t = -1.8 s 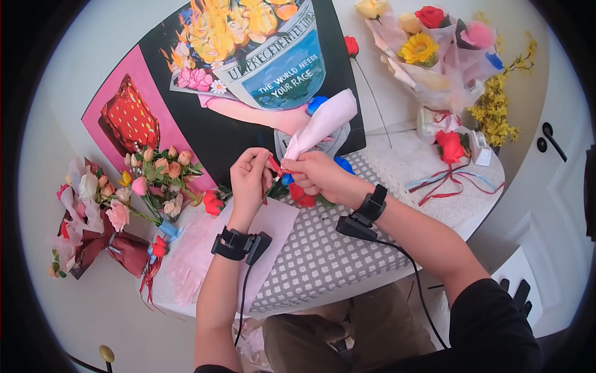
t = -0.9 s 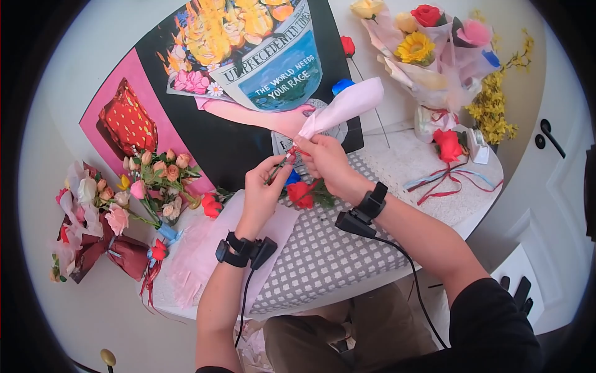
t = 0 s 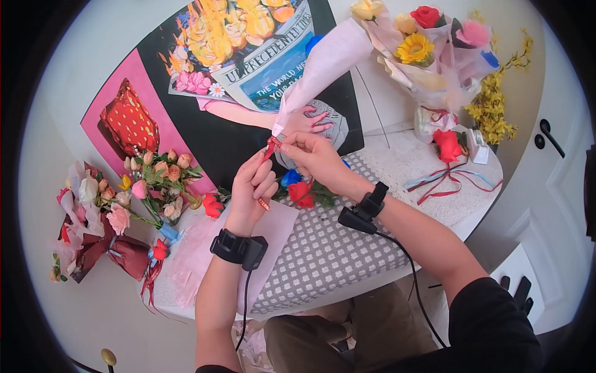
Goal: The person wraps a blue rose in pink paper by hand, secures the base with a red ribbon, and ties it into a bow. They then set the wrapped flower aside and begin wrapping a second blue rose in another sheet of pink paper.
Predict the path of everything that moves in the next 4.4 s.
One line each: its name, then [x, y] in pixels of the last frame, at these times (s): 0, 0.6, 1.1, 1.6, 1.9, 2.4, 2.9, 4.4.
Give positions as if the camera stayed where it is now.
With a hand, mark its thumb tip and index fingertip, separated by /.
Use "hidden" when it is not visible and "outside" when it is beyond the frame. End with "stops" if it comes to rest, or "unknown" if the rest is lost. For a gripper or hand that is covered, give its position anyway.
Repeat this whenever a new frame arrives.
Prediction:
blue rose wrapped in pink paper: [315, 75] [338, 113] [332, 115] [332, 112] [331, 114] [328, 108] [325, 114] [326, 117]
red ribbon: [272, 146] [289, 155] [291, 153] [291, 151] [294, 154] [290, 153] [284, 152] [289, 154]
left hand: [258, 153]/[273, 148] [278, 165]/[295, 164] [281, 165]/[292, 153] [282, 165]/[293, 154] [280, 164]/[293, 152] [277, 163]/[291, 151] [271, 160]/[284, 149] [280, 163]/[290, 149]
right hand: [284, 145]/[279, 150] [290, 153]/[284, 150] [295, 149]/[289, 145] [300, 151]/[291, 143] [301, 147]/[288, 139] [297, 140]/[286, 140] [293, 145]/[289, 156] [293, 155]/[290, 150]

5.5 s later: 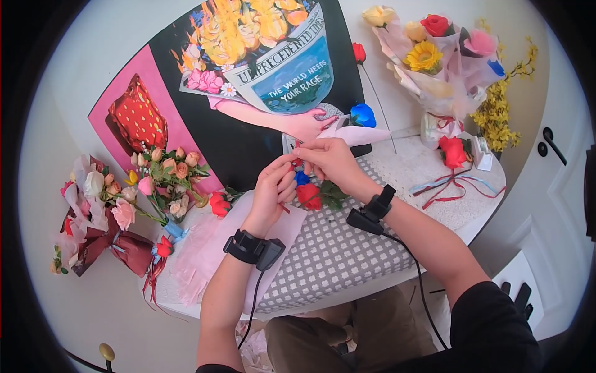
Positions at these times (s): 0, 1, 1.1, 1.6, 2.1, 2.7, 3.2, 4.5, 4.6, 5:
blue rose wrapped in pink paper: [346, 134] [324, 124] [326, 125] [337, 122] [331, 120] [342, 122] [353, 122] [359, 128] [357, 128] [348, 120]
red ribbon: [297, 159] [280, 151] [281, 151] [292, 154] [285, 154] [292, 156] [299, 149] [299, 156] stops
left hand: [286, 163]/[298, 155] [259, 154]/[265, 139] [261, 154]/[268, 139] [273, 156]/[284, 142] [270, 156]/[280, 143] [276, 156]/[289, 145] [290, 160]/[300, 161] [248, 149]/[273, 149] [243, 146]/[266, 146] [280, 162]/[289, 172]
right hand: [300, 148]/[298, 156] [299, 170]/[303, 179] [300, 170]/[306, 178] [298, 175]/[300, 183] [292, 171]/[304, 187] [300, 149]/[301, 159] [309, 139]/[307, 144] [309, 145]/[318, 153] [309, 142]/[320, 151] [305, 146]/[318, 154]

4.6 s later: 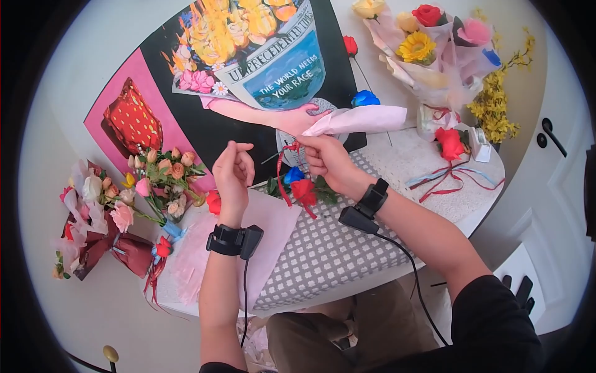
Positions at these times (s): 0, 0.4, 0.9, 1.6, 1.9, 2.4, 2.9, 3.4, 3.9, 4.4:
blue rose wrapped in pink paper: [348, 121] [339, 114] [330, 113] [352, 114] [357, 110] [329, 118] [329, 120] [334, 117] [327, 113] [329, 110]
red ribbon: [290, 149] [288, 154] [285, 158] [301, 157] [304, 154] [280, 160] [281, 163] [290, 162] [282, 159] [288, 158]
left hand: [234, 144]/[257, 143] [272, 158]/[282, 168] [282, 165]/[285, 173] [304, 181]/[306, 183] [307, 184]/[305, 190] [245, 142]/[256, 151] [260, 148]/[270, 152] [287, 162]/[298, 164] [277, 156]/[290, 161] [280, 157]/[292, 169]
right hand: [301, 137]/[312, 146] [296, 141]/[310, 149] [291, 144]/[309, 154] [301, 134]/[301, 142] [304, 133]/[303, 138] [290, 154]/[294, 164] [287, 156]/[291, 166] [291, 149]/[291, 159] [286, 151]/[285, 159] [293, 158]/[288, 160]

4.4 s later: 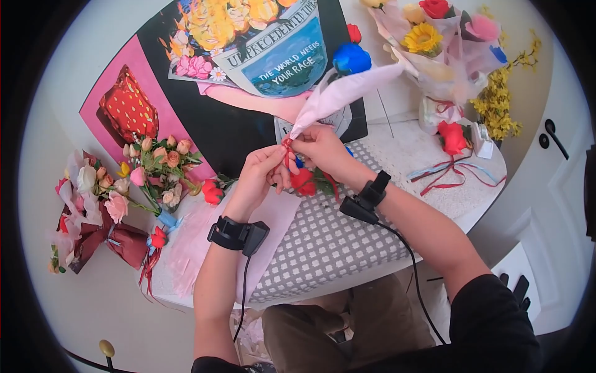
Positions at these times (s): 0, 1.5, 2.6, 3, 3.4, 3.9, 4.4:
blue rose wrapped in pink paper: [332, 97] [312, 79] [339, 89] [340, 93] [347, 99] [339, 96] [328, 91]
left hand: [280, 145]/[291, 158] [274, 141]/[289, 147] [287, 147]/[300, 158] [288, 147]/[297, 163] [285, 144]/[291, 152] [283, 146]/[283, 152] [276, 144]/[277, 149]
right hand: [292, 146]/[287, 148] [305, 120]/[307, 130] [293, 144]/[287, 146] [294, 144]/[285, 142] [291, 143]/[286, 142] [289, 146]/[291, 141] [288, 150]/[313, 158]

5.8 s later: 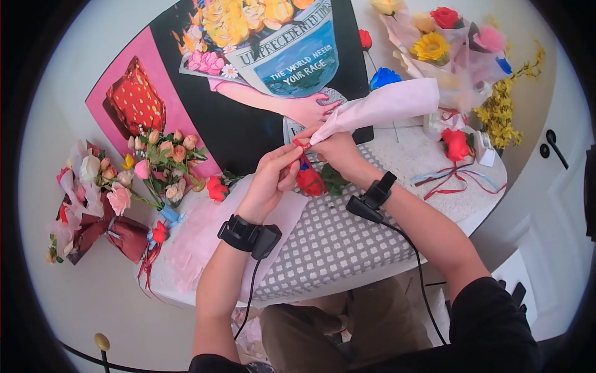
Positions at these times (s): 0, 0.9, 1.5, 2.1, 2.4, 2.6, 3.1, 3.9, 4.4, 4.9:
blue rose wrapped in pink paper: [366, 109] [358, 118] [335, 110] [339, 109] [318, 98] [321, 94] [326, 74] [325, 56] [331, 74] [338, 78]
red ribbon: [301, 145] [298, 142] [286, 138] [284, 132] [278, 139] [280, 138] [283, 133] [295, 128] [284, 133] [287, 134]
left hand: [296, 147]/[304, 150] [293, 148]/[298, 138] [283, 144]/[292, 138] [282, 140]/[290, 134] [273, 139]/[280, 135] [271, 138]/[280, 135] [268, 133]/[275, 145] [271, 135]/[276, 141] [263, 132]/[276, 131] [270, 134]/[284, 134]
right hand: [305, 144]/[298, 139] [302, 146]/[308, 143] [297, 148]/[303, 153] [299, 127]/[295, 130] [298, 132]/[293, 134] [295, 136]/[294, 135] [302, 132]/[296, 138] [316, 124]/[291, 121] [304, 141]/[297, 145] [295, 139]/[286, 136]

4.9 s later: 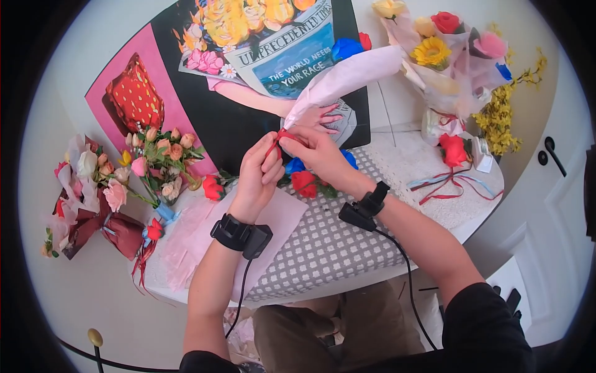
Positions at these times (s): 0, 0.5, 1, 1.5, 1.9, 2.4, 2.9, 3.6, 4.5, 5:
blue rose wrapped in pink paper: [335, 80] [348, 74] [351, 64] [371, 70] [352, 83] [340, 88] [339, 82] [327, 73] [315, 86] [327, 97]
red ribbon: [283, 135] [282, 135] [303, 136] [324, 140] [303, 148] [293, 151] [296, 150] [292, 147] [294, 154] [300, 157]
left hand: [266, 135]/[280, 136] [267, 136]/[285, 129] [293, 147]/[290, 139] [321, 176]/[328, 165] [291, 152]/[291, 146] [287, 148]/[285, 140] [286, 149]/[289, 141] [290, 152]/[293, 132] [285, 144]/[292, 135] [292, 155]/[296, 140]
right hand: [290, 141]/[282, 138] [291, 135]/[283, 137] [311, 124]/[310, 130] [323, 115]/[320, 122] [309, 128]/[305, 135] [299, 136]/[295, 146] [297, 138]/[295, 142] [296, 141]/[294, 148] [297, 138]/[295, 145] [300, 137]/[297, 147]

